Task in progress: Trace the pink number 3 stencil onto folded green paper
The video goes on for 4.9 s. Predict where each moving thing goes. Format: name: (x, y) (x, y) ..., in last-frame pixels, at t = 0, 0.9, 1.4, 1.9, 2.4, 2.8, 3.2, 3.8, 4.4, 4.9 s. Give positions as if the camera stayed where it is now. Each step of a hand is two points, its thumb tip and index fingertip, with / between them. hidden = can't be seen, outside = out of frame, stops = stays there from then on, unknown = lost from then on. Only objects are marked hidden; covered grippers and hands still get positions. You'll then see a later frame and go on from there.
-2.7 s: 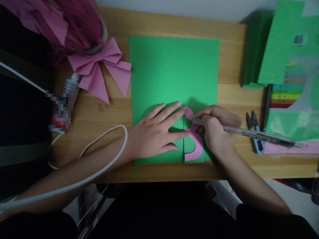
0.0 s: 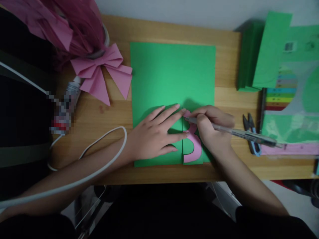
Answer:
clear ballpoint pen with black clip: (235, 132) (230, 131) (237, 133) (245, 132) (249, 132) (240, 132) (243, 132) (286, 172) (217, 182) (255, 168)
left hand: (176, 149)/(189, 135) (176, 149)/(189, 135) (176, 149)/(190, 135) (175, 149)/(188, 135) (175, 149)/(188, 136) (176, 149)/(188, 136) (176, 149)/(188, 136) (176, 150)/(186, 135) (190, 159)/(190, 140) (191, 165)/(193, 147)
right hand: (199, 115)/(188, 119) (197, 113)/(187, 117) (199, 114)/(189, 121) (206, 119)/(194, 123) (206, 118)/(195, 124) (200, 117)/(191, 123) (205, 119)/(195, 124) (234, 131)/(228, 132) (195, 158)/(193, 149) (215, 139)/(211, 138)

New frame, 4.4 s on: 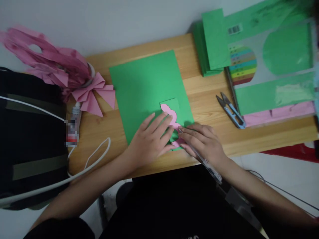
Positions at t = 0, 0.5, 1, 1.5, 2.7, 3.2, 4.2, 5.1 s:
clear ballpoint pen with black clip: (201, 158) (223, 135) (216, 121) (217, 121) (224, 126) (225, 128) (223, 130) (227, 135)
left hand: (176, 144)/(173, 128) (180, 150)/(179, 134) (183, 153)/(179, 135) (183, 152)/(179, 135) (182, 153)/(179, 137) (182, 153)/(179, 137) (184, 157)/(181, 137) (183, 157)/(182, 138)
right hand: (181, 142)/(176, 135) (187, 121)/(185, 120) (188, 116)/(182, 123) (188, 116)/(182, 123) (192, 119)/(186, 126) (193, 121)/(188, 127) (192, 120)/(187, 127) (195, 124)/(189, 131)

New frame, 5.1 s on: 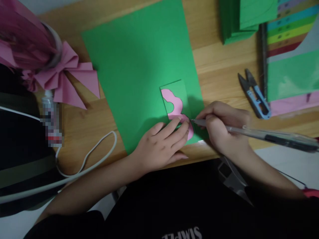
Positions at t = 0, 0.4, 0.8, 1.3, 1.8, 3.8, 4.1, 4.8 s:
clear ballpoint pen with black clip: (256, 134) (257, 139) (257, 141) (257, 145) (256, 149) (249, 149) (265, 159) (247, 161)
left hand: (189, 154)/(188, 131) (189, 155)/(189, 129) (190, 154)/(189, 129) (189, 154)/(190, 130) (191, 157)/(190, 131) (177, 137)/(190, 131) (177, 137)/(189, 131) (179, 138)/(189, 134)
right hand: (207, 117)/(199, 126) (209, 119)/(201, 128) (209, 120)/(200, 129) (211, 123)/(200, 130) (209, 126)/(202, 134) (209, 124)/(200, 128) (220, 127)/(207, 130) (213, 134)/(201, 138)

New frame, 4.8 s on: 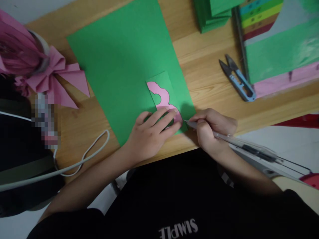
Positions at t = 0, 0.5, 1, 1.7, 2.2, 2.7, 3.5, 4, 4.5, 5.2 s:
clear ballpoint pen with black clip: (232, 141) (235, 143) (226, 153) (210, 152) (211, 152) (208, 151) (220, 149) (225, 147) (230, 145) (236, 143)
right hand: (200, 120)/(189, 125) (198, 123)/(190, 127) (193, 131)/(184, 138) (182, 134)/(174, 140) (184, 133)/(174, 140) (182, 135)/(173, 140) (187, 130)/(178, 135) unknown

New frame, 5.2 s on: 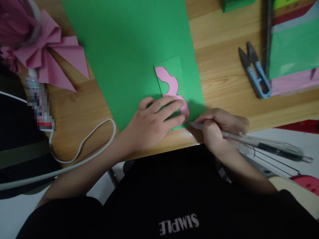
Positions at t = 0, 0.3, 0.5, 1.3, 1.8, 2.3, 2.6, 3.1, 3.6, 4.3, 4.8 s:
clear ballpoint pen with black clip: (248, 141) (251, 139) (251, 139) (252, 138) (251, 137) (248, 135) (245, 134) (266, 138) (232, 136) (237, 121) (219, 105)
left hand: (176, 122)/(183, 119) (175, 122)/(183, 118) (175, 121)/(184, 118) (175, 121)/(185, 118) (175, 121)/(185, 118) (175, 120)/(186, 117) (174, 120)/(186, 118) (174, 121)/(186, 118) (176, 120)/(178, 104) (180, 119)/(171, 89) (179, 120)/(166, 78)
right hand: (203, 119)/(194, 124) (207, 118)/(196, 125) (209, 117)/(198, 124) (210, 117)/(200, 122) (212, 117)/(200, 120) (211, 114)/(199, 117) (209, 112)/(199, 115) (267, 111)/(220, 107) (209, 105)/(194, 106) (191, 98)/(184, 101) (183, 95)/(173, 101)

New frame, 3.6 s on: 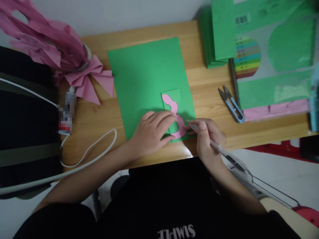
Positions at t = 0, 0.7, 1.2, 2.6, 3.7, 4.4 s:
clear ballpoint pen with black clip: (217, 147) (218, 135) (207, 124) (204, 125) (209, 127) (213, 128)
left hand: (176, 133)/(177, 121) (178, 133)/(173, 109) (178, 133)/(172, 103) (179, 132)/(173, 100) (178, 131)/(174, 102) (178, 131)/(174, 102)
right hand: (199, 123)/(190, 124) (187, 117)/(182, 119) (181, 114)/(174, 118) (178, 115)/(172, 119) (182, 116)/(175, 121) (185, 117)/(178, 120)

